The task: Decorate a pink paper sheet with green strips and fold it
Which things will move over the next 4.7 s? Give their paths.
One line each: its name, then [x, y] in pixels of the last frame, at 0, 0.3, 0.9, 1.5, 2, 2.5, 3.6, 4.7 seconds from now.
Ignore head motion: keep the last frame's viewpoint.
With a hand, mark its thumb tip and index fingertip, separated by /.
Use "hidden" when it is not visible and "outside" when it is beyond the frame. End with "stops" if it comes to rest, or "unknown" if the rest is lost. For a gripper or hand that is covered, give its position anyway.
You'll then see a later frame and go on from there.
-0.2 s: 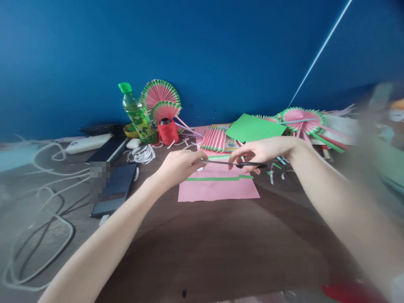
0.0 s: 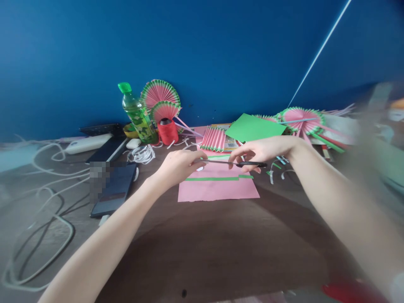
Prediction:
right hand: [242, 172]/[229, 169] [245, 171]/[230, 168] [244, 171]/[229, 168] [243, 170]/[229, 168] [242, 167]/[231, 166] [243, 167]/[239, 169] [248, 170]/[242, 169] [245, 172]/[239, 168]

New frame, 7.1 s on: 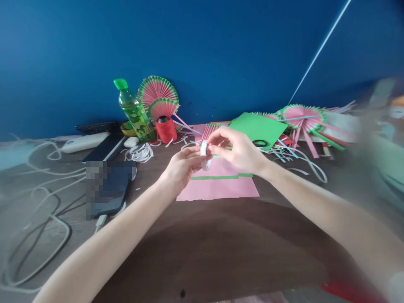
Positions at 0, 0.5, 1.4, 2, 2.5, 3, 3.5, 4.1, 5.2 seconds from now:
white tape roll: [204, 155] [202, 151] [200, 151] [199, 151] [196, 150] [192, 150] [194, 148] stops
left hand: [205, 158]/[203, 150] [206, 154]/[199, 150] [203, 146]/[199, 147] [203, 148]/[197, 149] [199, 143]/[196, 147] [188, 141]/[195, 143] [201, 152]/[201, 141] [205, 153]/[202, 137] [200, 154]/[203, 141]
right hand: [211, 147]/[210, 147] [207, 152]/[209, 151] [209, 152]/[212, 152] [207, 155]/[209, 162] [205, 159]/[206, 164] [203, 164]/[204, 168] [209, 152]/[207, 154] [208, 150]/[209, 151] [210, 156]/[206, 160]

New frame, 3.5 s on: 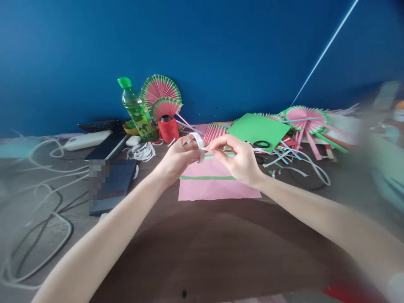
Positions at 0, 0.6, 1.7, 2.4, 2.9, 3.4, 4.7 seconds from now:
white tape roll: [198, 147] [200, 146] [199, 148] [186, 146] [187, 143] [181, 143] [193, 152]
left hand: [204, 151]/[204, 140] [208, 152]/[206, 137] [203, 154]/[206, 140] [186, 140]/[191, 142] [195, 150]/[193, 142] [185, 140]/[186, 143] [191, 149]/[195, 152]
right hand: [212, 152]/[211, 153] [212, 150]/[213, 150] [213, 156]/[210, 159] [210, 166]/[208, 171] [211, 162]/[208, 167] [210, 166]/[208, 172] [236, 120]/[239, 124]

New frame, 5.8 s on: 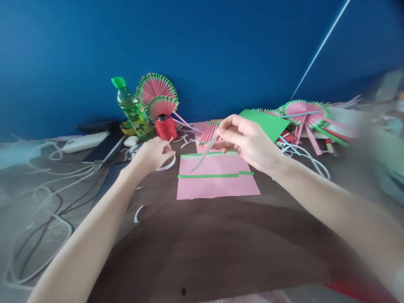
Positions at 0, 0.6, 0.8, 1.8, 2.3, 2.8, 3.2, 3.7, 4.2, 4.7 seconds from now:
long white tape piece: [206, 152] [202, 148] [201, 151] [202, 166] [200, 173] [200, 175] stops
left hand: [177, 154]/[173, 156] [185, 159]/[185, 165] [182, 162]/[182, 166] [187, 167]/[190, 166] [186, 173]/[182, 176] [186, 174]/[183, 177] [185, 176]/[183, 178] stops
right hand: [215, 130]/[223, 132] [214, 134]/[220, 137] [214, 142]/[222, 144] [214, 168]/[223, 168] [213, 173]/[223, 174] [217, 175]/[222, 176] stops

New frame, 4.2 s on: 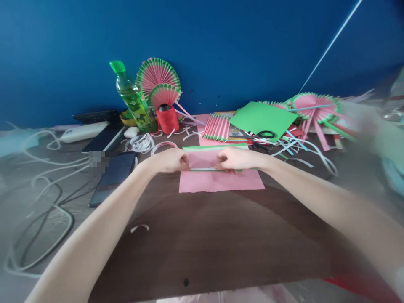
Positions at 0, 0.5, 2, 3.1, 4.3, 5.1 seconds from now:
long white tape piece: [202, 169] [202, 169] [203, 170] [202, 170] [205, 170] [210, 160]
left hand: [188, 170]/[185, 170] [188, 170]/[184, 170] [186, 172]/[180, 168] [186, 172]/[180, 167] [184, 172]/[181, 169] [174, 158]/[171, 155]
right hand: [218, 170]/[227, 170] [218, 170]/[225, 170] [219, 170]/[226, 168] [219, 170]/[229, 169] [226, 171]/[239, 168] [224, 150]/[225, 154]

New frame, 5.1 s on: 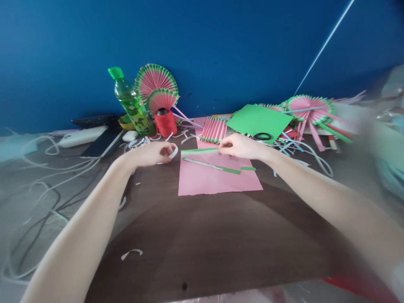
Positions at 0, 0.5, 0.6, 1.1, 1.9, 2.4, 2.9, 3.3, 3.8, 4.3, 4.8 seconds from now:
white tape roll: [168, 153] [198, 155] [200, 158] [201, 148] [196, 147] [199, 146] [196, 148] [193, 145] [170, 146] [168, 151] [168, 151]
short white tape piece: hidden hidden hidden hidden hidden hidden hidden [207, 140] [215, 136] [216, 136] [214, 140]
left hand: [172, 161]/[169, 158] [192, 170]/[189, 165] [196, 175]/[197, 167] [205, 161]/[207, 159] [205, 160]/[209, 158] [197, 152]/[208, 154] [193, 148]/[202, 150] [190, 144]/[200, 141] [175, 148]/[175, 155] [215, 170]/[217, 166] [208, 170]/[207, 169]
right hand: [221, 153]/[222, 156] [209, 156]/[198, 136] [207, 157]/[197, 142] [214, 144]/[200, 132] [212, 144]/[200, 142] [210, 138]/[217, 140] [213, 135]/[220, 137] [215, 139]/[222, 139] [217, 133]/[221, 134] [219, 132]/[224, 130] [216, 135]/[223, 132]

